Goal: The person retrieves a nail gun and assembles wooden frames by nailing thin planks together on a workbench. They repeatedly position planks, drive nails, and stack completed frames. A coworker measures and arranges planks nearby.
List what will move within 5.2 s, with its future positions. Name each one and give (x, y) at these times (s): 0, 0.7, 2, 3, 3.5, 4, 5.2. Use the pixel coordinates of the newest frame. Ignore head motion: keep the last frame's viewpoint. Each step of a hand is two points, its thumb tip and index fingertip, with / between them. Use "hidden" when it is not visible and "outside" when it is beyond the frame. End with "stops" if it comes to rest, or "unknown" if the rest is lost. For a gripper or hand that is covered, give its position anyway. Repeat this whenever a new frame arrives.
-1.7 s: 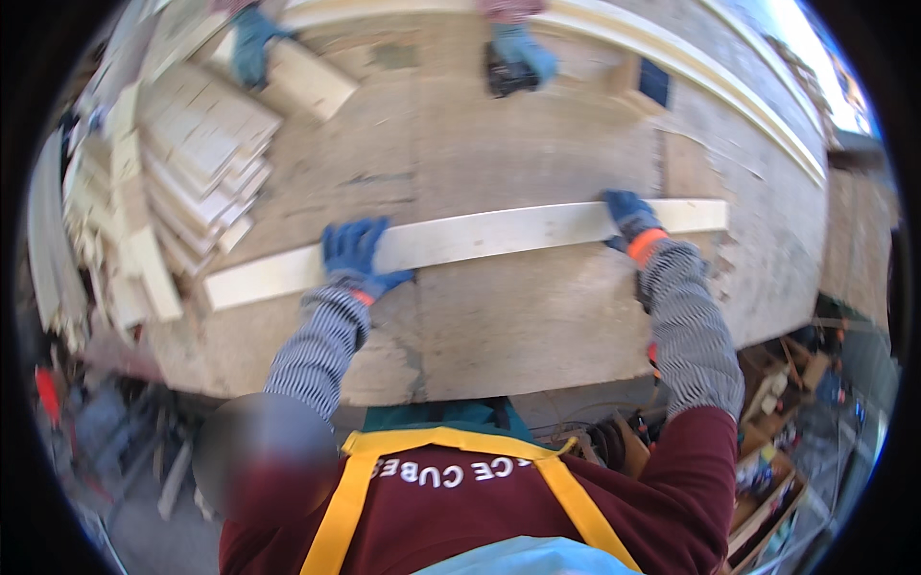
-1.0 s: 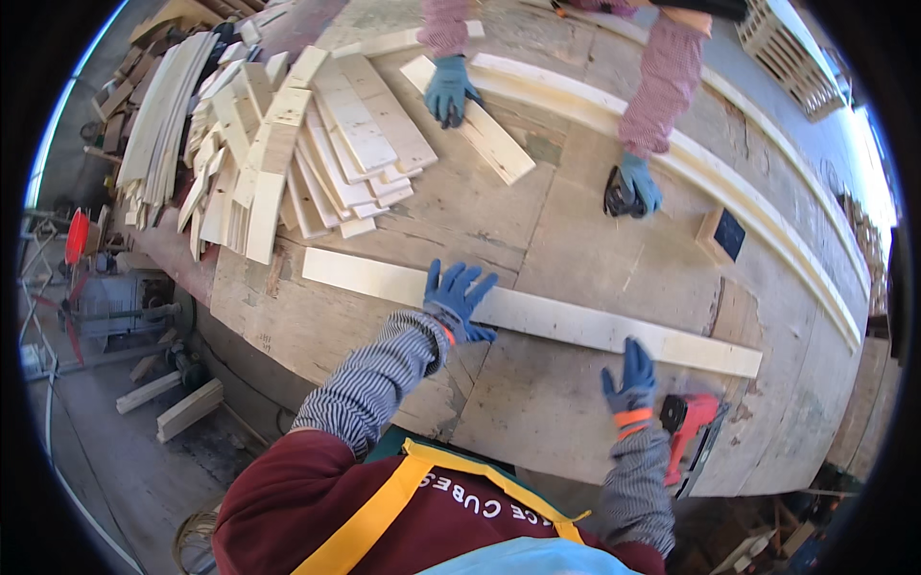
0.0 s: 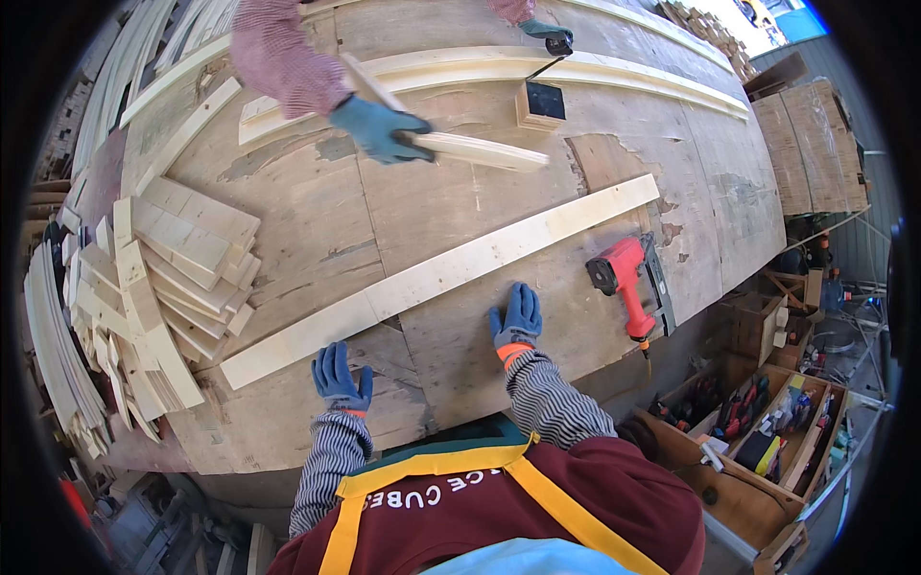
medium plank with white and tan bands: (155, 333) (155, 333) (155, 333) (151, 295) (495, 319) (547, 233) (540, 234)
right hand: (495, 311)/(520, 285) (488, 314)/(511, 288) (558, 364)/(571, 339) (503, 349)/(507, 320) (553, 352)/(564, 327) (639, 336)/(651, 317) (605, 228)/(593, 186)

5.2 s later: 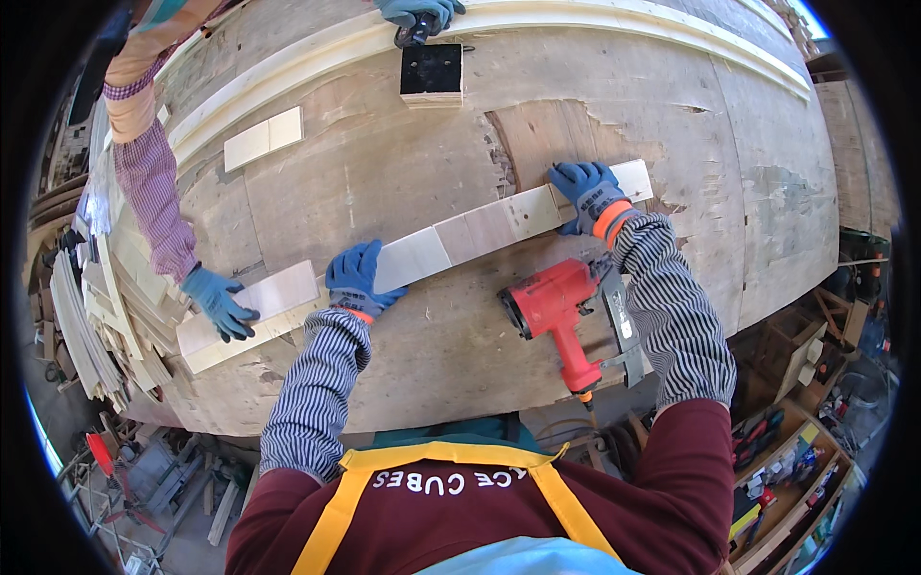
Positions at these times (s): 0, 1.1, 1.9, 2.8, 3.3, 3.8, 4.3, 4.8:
short wooden plank: (263, 138) (263, 138) (263, 138) (263, 138) (255, 307) (246, 328) (211, 351) (206, 354)
left hand: (398, 288)/(376, 241) (401, 400)/(374, 367) (246, 361)/(221, 354) (261, 380)/(244, 383) (220, 308)/(205, 310) (222, 334)/(218, 332) (213, 354)/(217, 354) (212, 351)/(219, 352)
right hand: (565, 231)/(552, 172) (532, 350)/(552, 314) (344, 316)/(320, 274) (401, 343)/(392, 302) (315, 348)/(293, 310) (264, 367)/(240, 343) (287, 361)/(266, 334) (296, 357)/(276, 328)

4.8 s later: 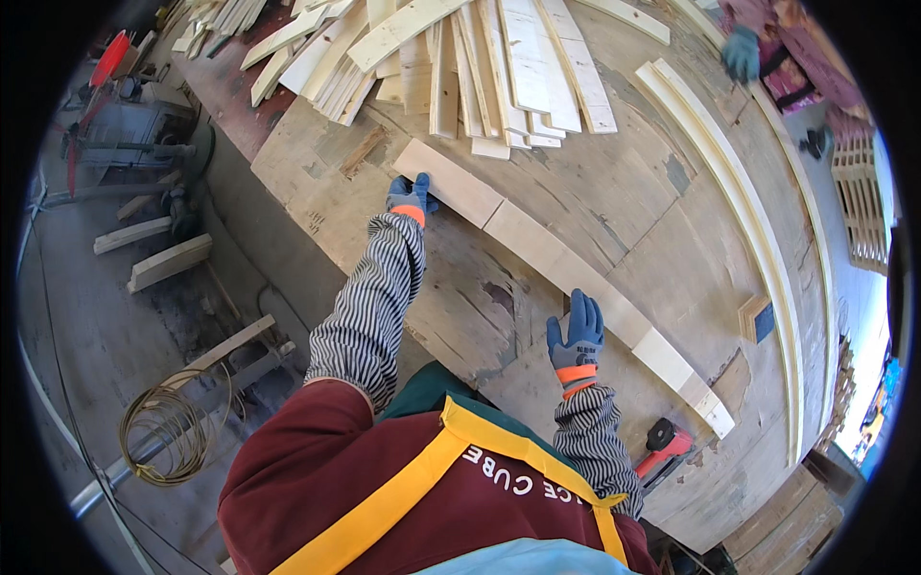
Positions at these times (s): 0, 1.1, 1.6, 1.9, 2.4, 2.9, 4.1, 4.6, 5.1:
red pneumatic nail gun: (663, 448) (663, 448) (663, 448) (663, 448) (663, 448) (663, 448) (663, 448) (653, 441) (646, 436)
left hand: (424, 172)/(420, 178) (503, 399)/(494, 378) (492, 378)/(487, 363) (518, 369)/(513, 351) (710, 420)/(723, 404) (801, 454)/(824, 452) (614, 546)/(627, 518) (608, 394)/(633, 362) (658, 386)/(689, 356)
right hand: (553, 321)/(577, 292) (586, 477)/(609, 473) (591, 457)/(617, 449) (604, 447)/(629, 437) (600, 485)/(616, 442) outside/(474, 527) (738, 437)/(759, 431) (619, 461)/(645, 465) (628, 445)/(654, 445)

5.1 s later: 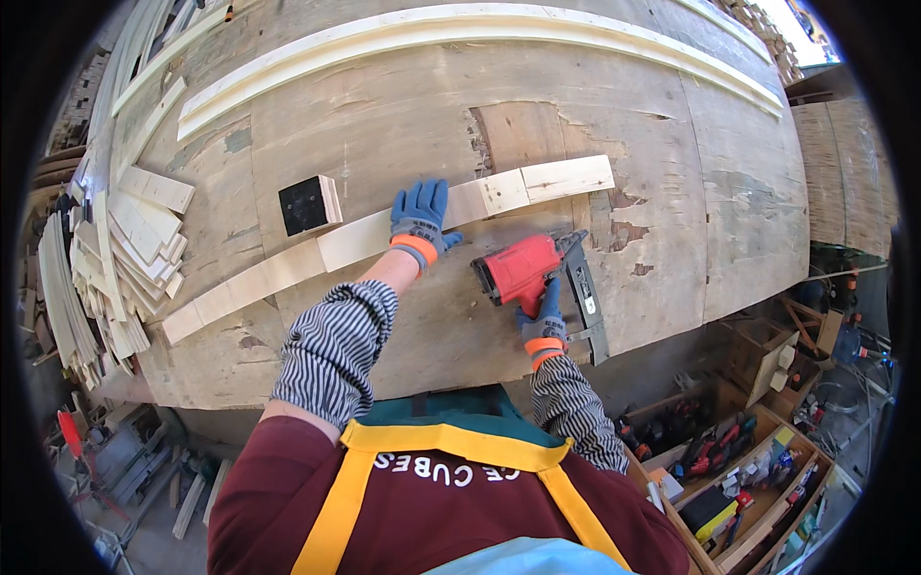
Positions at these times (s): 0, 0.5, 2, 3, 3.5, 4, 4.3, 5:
long pale wooden plank: hidden (404, 225) (367, 243) (367, 248) (373, 242) stops
red pneumatic nail gun: (535, 279) (596, 301) (628, 309) (506, 257) (512, 265) (565, 293) (601, 297) (581, 292)
medium plank with white and tan bands: (432, 216) (455, 264) (421, 313) stops
left hand: (455, 238)/(440, 184) (474, 287)/(467, 236) (441, 240)/(427, 197) (442, 236)/(433, 194) (446, 232)/(432, 196) (444, 240)/(430, 196) (438, 240)/(426, 197) (434, 315)/(418, 260)
right hand: (521, 309)/(556, 277) (581, 333)/(586, 309) (612, 340)/(614, 354) (489, 292)/(491, 300) (491, 303)/(491, 298) (539, 325)/(543, 310) (595, 322)/(621, 295) (595, 290)/(617, 262)

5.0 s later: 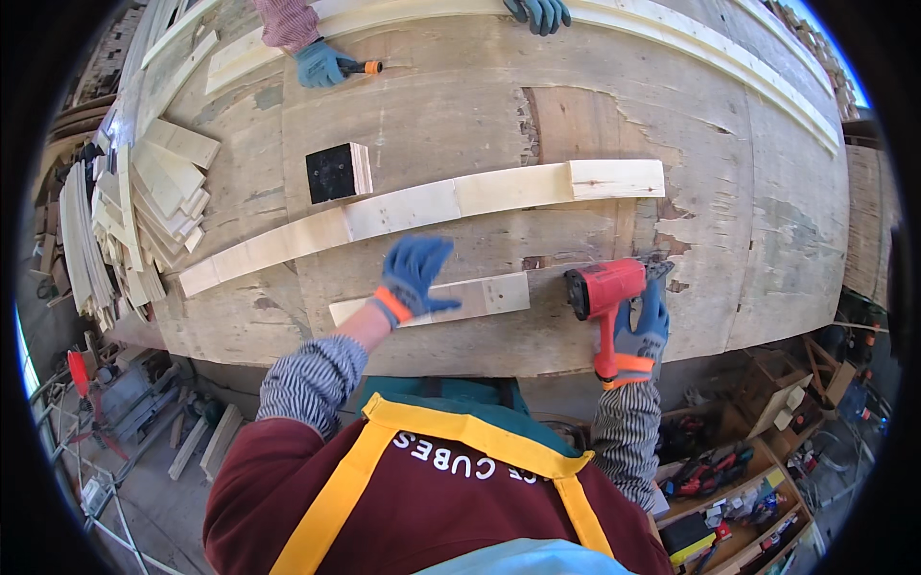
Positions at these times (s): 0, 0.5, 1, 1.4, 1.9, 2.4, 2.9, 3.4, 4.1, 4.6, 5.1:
red pneumatic nail gun: (610, 302) (603, 302) (603, 302) (603, 302) (603, 302) (603, 302) (603, 302) (603, 302) (650, 311) (688, 233) (670, 246)
medium plank with white and tan bands: (439, 302) (454, 236) (472, 196) (473, 198) (469, 196) (470, 189) (461, 191) (466, 193) (461, 201) stops
left hand: (455, 301)/(446, 242) (456, 266)/(460, 216) (459, 228)/(468, 178) (468, 227)/(472, 172) (465, 224)/(467, 168) (542, 213)/(536, 154) (546, 205)/(539, 156) (565, 207)/(561, 158) (572, 211)/(566, 162) stops
right hand: (626, 303)/(653, 278) (615, 234)/(630, 203) (598, 210)/(588, 155) (595, 209)/(584, 159) (587, 209)/(577, 158) (640, 184)/(649, 178) (639, 183)/(646, 178) (653, 195)/(666, 189) (629, 328)/(648, 305) (667, 259)/(659, 264) (636, 278)/(634, 290)

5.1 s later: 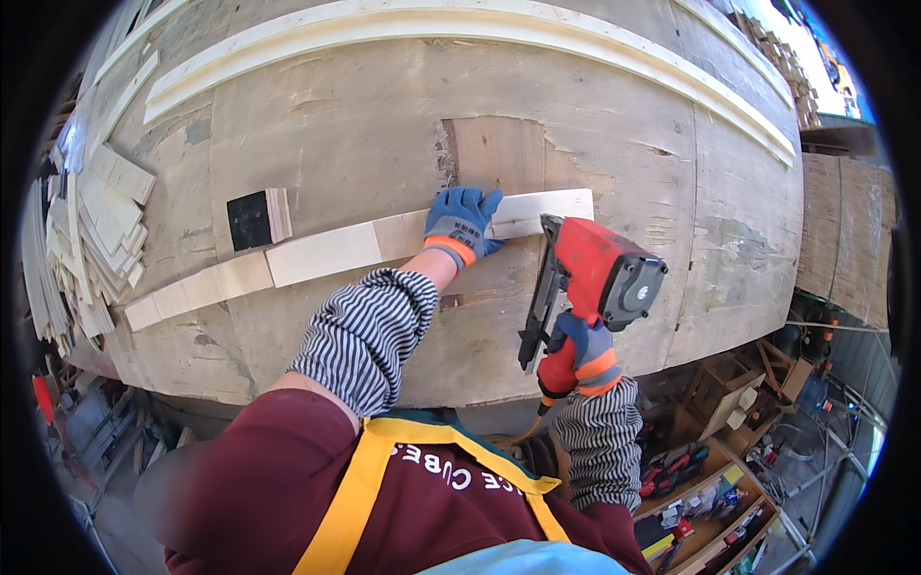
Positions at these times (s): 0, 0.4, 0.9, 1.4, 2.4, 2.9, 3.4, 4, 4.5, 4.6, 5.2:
red pneumatic nail gun: (593, 285) (567, 288) (563, 287) (520, 279) (471, 300) (448, 318) (364, 305) (370, 312) (365, 321) (366, 321) (358, 325)
medium plank with white and tan bands: (380, 241) (380, 241) (380, 241) (375, 242) (360, 244) (358, 249) (340, 248) stops
left hand: (497, 241)/(494, 196) (499, 244)/(495, 196) (439, 259)/(425, 194) (409, 259)/(401, 207) (400, 265)/(389, 207) (350, 268)/(344, 222) (354, 264)/(351, 222) (352, 267)/(349, 218) (287, 282)/(266, 237) (290, 282)/(272, 237) (303, 278)/(290, 236)
right hand: (559, 315)/(556, 327) (539, 321)/(535, 327) (536, 314)/(537, 318) (498, 310)/(498, 320) (459, 337)/(460, 354) (447, 348)/(441, 357) (369, 338)/(370, 347) (369, 343)/(372, 349) (363, 346)/(366, 359) (364, 347)/(366, 358) (359, 354)/(362, 364)

